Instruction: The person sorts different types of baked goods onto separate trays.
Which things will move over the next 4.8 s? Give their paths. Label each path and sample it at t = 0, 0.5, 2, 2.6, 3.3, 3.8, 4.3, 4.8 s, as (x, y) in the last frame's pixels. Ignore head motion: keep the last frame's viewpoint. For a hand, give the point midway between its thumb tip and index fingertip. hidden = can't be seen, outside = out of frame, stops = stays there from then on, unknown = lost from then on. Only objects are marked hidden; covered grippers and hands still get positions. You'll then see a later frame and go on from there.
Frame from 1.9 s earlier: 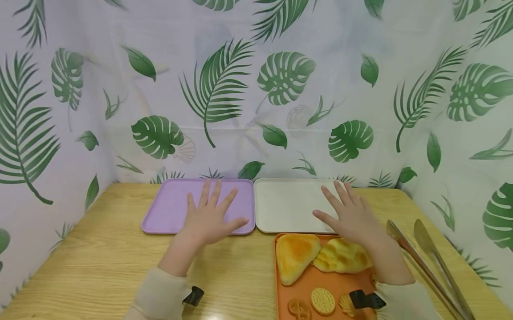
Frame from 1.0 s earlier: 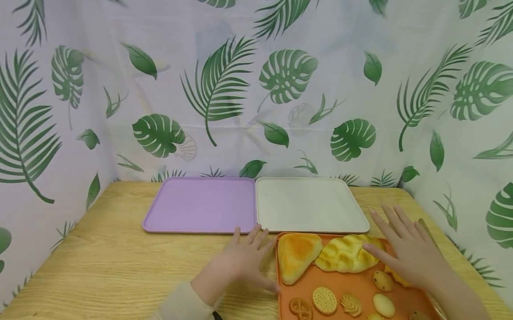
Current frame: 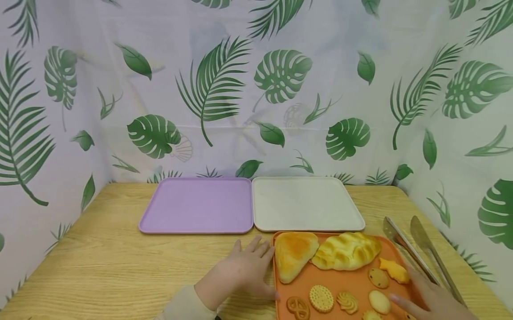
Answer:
orange tray: (345, 281) (343, 281) (271, 283) (256, 279) stops
right hand: (393, 266) (393, 273) (337, 289) (322, 286) (326, 267) (391, 215) (419, 226) (419, 259)

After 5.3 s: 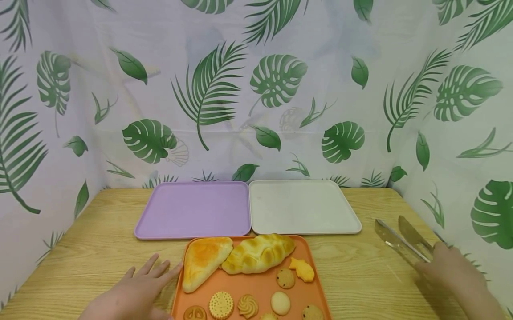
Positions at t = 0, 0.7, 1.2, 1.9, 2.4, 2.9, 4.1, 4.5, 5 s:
metal tongs: (420, 254) (419, 236) (401, 216) (362, 213) (333, 226) (319, 233) (313, 233) (311, 230) (318, 224)
long ridged croissant: (259, 254) (259, 254) (259, 254) (259, 254) (259, 254) (259, 254) (259, 253) (259, 253) (261, 242)
right hand: (421, 254) (421, 233) (399, 216) (358, 212) (333, 223) (320, 230) (315, 230) (314, 228) (320, 219)

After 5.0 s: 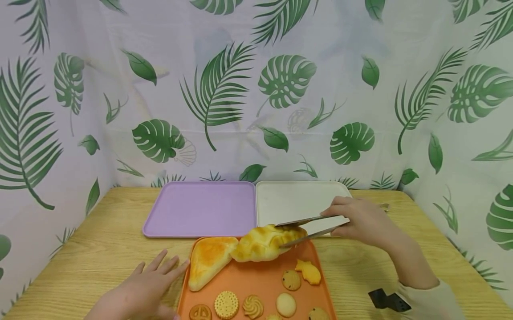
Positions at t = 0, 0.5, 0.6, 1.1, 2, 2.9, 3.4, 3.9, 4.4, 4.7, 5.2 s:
metal tongs: (325, 226) (329, 215) (326, 214) (308, 196) (266, 182) (263, 185) (264, 182) (272, 192) (276, 215) (274, 224) (268, 233)
long ridged croissant: (267, 244) (265, 228) (262, 227) (248, 208) (217, 191) (219, 192) (219, 192) (212, 192) stops
right hand: (327, 221) (329, 212) (327, 211) (313, 196) (274, 182) (271, 184) (271, 182) (278, 191) (281, 213) (279, 221) (274, 228)

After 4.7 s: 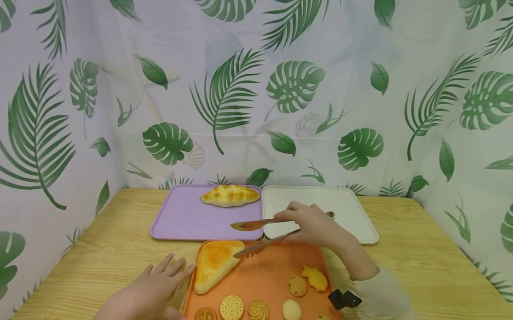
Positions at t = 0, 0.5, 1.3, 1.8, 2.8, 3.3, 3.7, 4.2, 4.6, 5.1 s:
metal tongs: (281, 228) (275, 237) (272, 241) (278, 229) (252, 198) (233, 200) (225, 203) (228, 203) (235, 200) (264, 200)
triangular pastry: (216, 262) (216, 262) (216, 263) (221, 245) (201, 207) (186, 211) (183, 215) stops
right hand: (286, 225) (281, 233) (279, 239) (286, 226) (264, 199) (246, 199) (239, 201) (240, 200) (247, 199) (272, 201)

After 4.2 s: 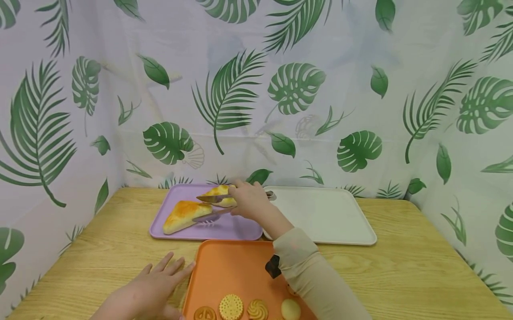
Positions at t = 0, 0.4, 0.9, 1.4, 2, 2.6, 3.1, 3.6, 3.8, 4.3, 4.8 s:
metal tongs: (228, 203) (235, 200) (264, 200) (307, 219) (343, 250) (358, 267) (352, 265) (355, 260) (357, 258) (362, 251) (372, 235)
fish-shaped cookie: (314, 278) (314, 278) (314, 278) (314, 278) (314, 278) (314, 278) (311, 271) (312, 264) (313, 263) (315, 252) (322, 232)
right hand: (240, 201) (246, 199) (272, 202) (308, 217) (340, 245) (353, 261) (349, 260) (352, 255) (353, 253) (358, 247) (367, 232)

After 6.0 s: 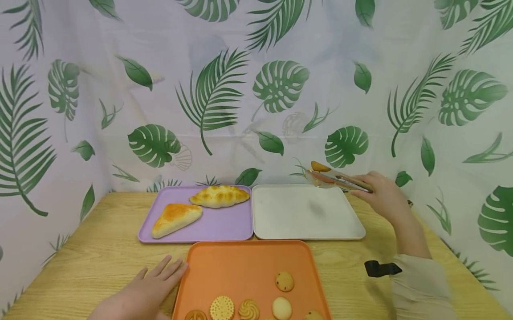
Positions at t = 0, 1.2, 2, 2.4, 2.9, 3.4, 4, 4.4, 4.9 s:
metal tongs: (354, 183) (360, 197) (361, 193) (355, 186) (328, 188) (294, 204) (266, 238) (257, 258) (254, 271)
fish-shaped cookie: (320, 174) (333, 190) (330, 195) stops
right hand: (350, 184) (358, 194) (359, 191) (350, 186) (327, 188) (294, 203) (270, 234) (265, 253) (263, 265)

